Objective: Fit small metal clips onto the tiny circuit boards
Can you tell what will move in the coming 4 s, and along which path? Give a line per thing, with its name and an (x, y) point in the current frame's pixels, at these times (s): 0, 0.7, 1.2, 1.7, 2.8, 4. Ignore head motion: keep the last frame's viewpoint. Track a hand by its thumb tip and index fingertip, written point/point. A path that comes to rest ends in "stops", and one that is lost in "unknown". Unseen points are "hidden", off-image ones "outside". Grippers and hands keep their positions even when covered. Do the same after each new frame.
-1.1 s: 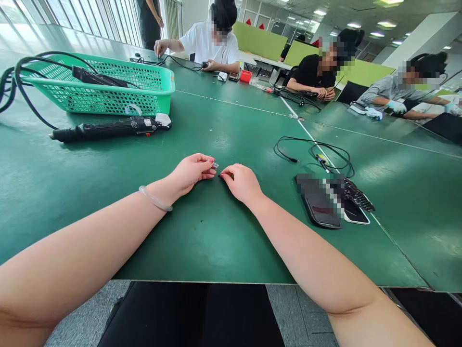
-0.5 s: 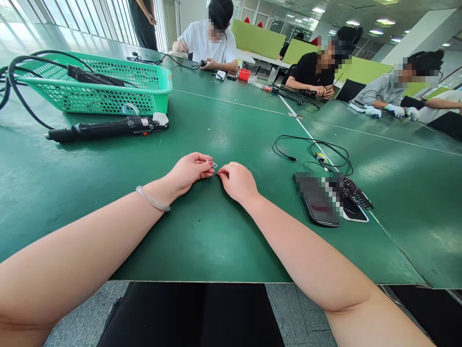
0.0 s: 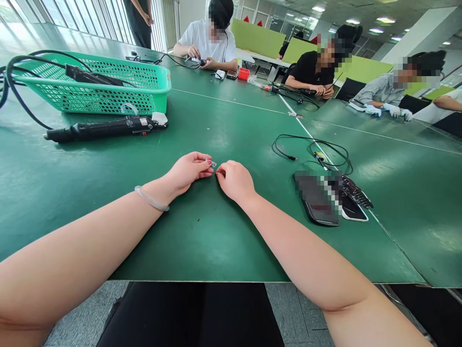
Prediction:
left hand: (210, 163)/(211, 160) (211, 163)/(212, 159) (211, 163)/(212, 159) (214, 165)/(216, 160) (218, 167)/(215, 163) (217, 169)/(216, 163)

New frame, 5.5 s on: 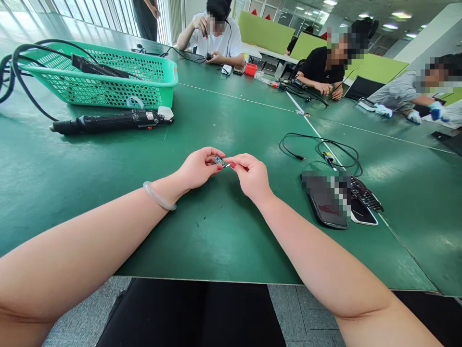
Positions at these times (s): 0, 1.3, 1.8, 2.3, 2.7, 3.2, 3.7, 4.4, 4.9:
left hand: (224, 169)/(224, 159) (227, 175)/(229, 165) (227, 174)/(230, 165) (227, 175)/(231, 166) (228, 175)/(231, 167) (229, 177)/(231, 167) (229, 176)/(231, 167) (229, 178)/(231, 170) (228, 180)/(231, 171)

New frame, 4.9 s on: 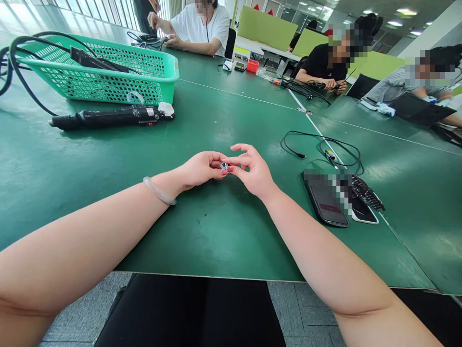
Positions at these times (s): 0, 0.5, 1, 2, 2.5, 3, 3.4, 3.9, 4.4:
left hand: (229, 177)/(232, 168) (229, 175)/(232, 166) (228, 174)/(233, 165) (229, 169)/(229, 160) (230, 168)/(228, 160) (231, 167)/(230, 157) (229, 174)/(231, 155) stops

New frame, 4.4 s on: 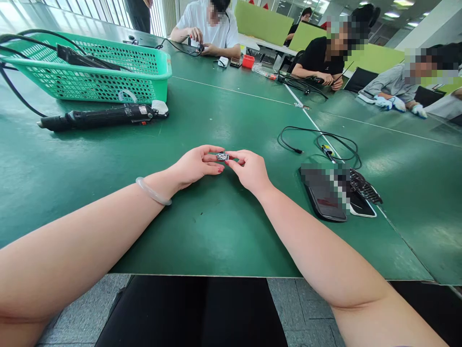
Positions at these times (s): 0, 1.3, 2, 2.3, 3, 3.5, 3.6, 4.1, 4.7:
tiny circuit board: (222, 157) (205, 160) (92, 172) (87, 174) (96, 171) (210, 151) (211, 143) (208, 141) (212, 146)
left hand: (223, 171)/(224, 152) (205, 157)/(209, 153) (98, 173)/(105, 173) (97, 172)/(103, 175) (94, 165)/(93, 162) (210, 142)/(210, 147) (212, 137)/(211, 143) (213, 135)/(212, 141) (215, 143)/(218, 141)
right hand: (227, 161)/(222, 154) (220, 158)/(219, 163) (222, 158)/(219, 167) (222, 158)/(219, 168) (222, 160)/(219, 169) (224, 161)/(218, 163) (227, 163)/(220, 161) (213, 169)/(209, 166) (227, 160)/(223, 164)

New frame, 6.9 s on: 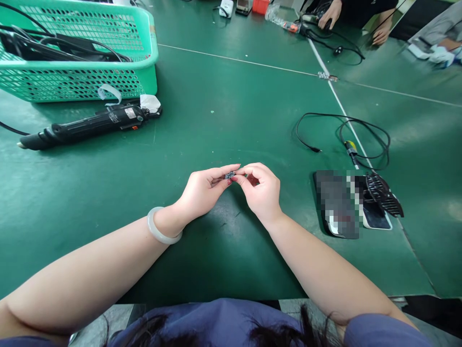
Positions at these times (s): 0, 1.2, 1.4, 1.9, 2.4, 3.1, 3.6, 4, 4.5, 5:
tiny circuit board: (230, 175) (209, 161) (213, 163) (227, 172) (216, 161) (224, 170) (225, 169) (225, 170) (217, 161) (213, 159)
small metal clip: hidden (217, 188) (219, 184) (222, 182) stops
left hand: (233, 180)/(238, 167) (207, 160)/(210, 153) (212, 161)/(215, 154) (234, 175)/(229, 169) (218, 161)/(215, 158) (228, 172)/(227, 167) (232, 171)/(230, 166) (232, 170)/(228, 164) (217, 159)/(218, 154) (214, 159)/(212, 154)
right hand: (235, 174)/(235, 176) (218, 187)/(219, 188) (221, 183)/(221, 188) (234, 174)/(231, 176) (238, 171)/(234, 165) (232, 172)/(229, 173) (231, 173)/(227, 175) (233, 174)/(224, 172) (226, 179)/(226, 182) (215, 186)/(213, 185)

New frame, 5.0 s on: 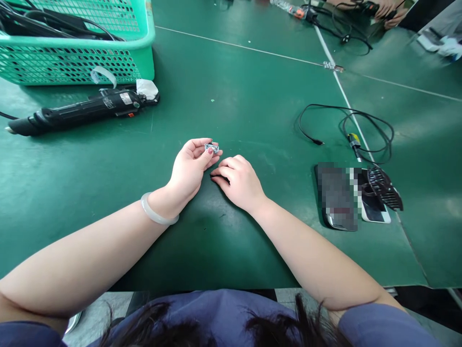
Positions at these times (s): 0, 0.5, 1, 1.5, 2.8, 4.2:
tiny circuit board: (212, 148) (220, 154) (223, 155) (224, 159) (220, 153) (227, 162)
small metal clip: (224, 172) (226, 172) (226, 172) (226, 172) (226, 172) (233, 163)
tiny black plastic piece: (212, 175) (226, 158) (230, 157) (229, 161) hidden hidden
left hand: (213, 148)/(211, 142) (225, 155)/(217, 148) (229, 160)/(218, 153) (230, 164)/(220, 157) (220, 152)/(222, 147) (233, 167)/(230, 157)
right hand: (214, 177)/(212, 176) (230, 159)/(229, 161) (234, 157)/(233, 162) (236, 159)/(235, 171) (225, 172)/(229, 165) (238, 161)/(237, 166)

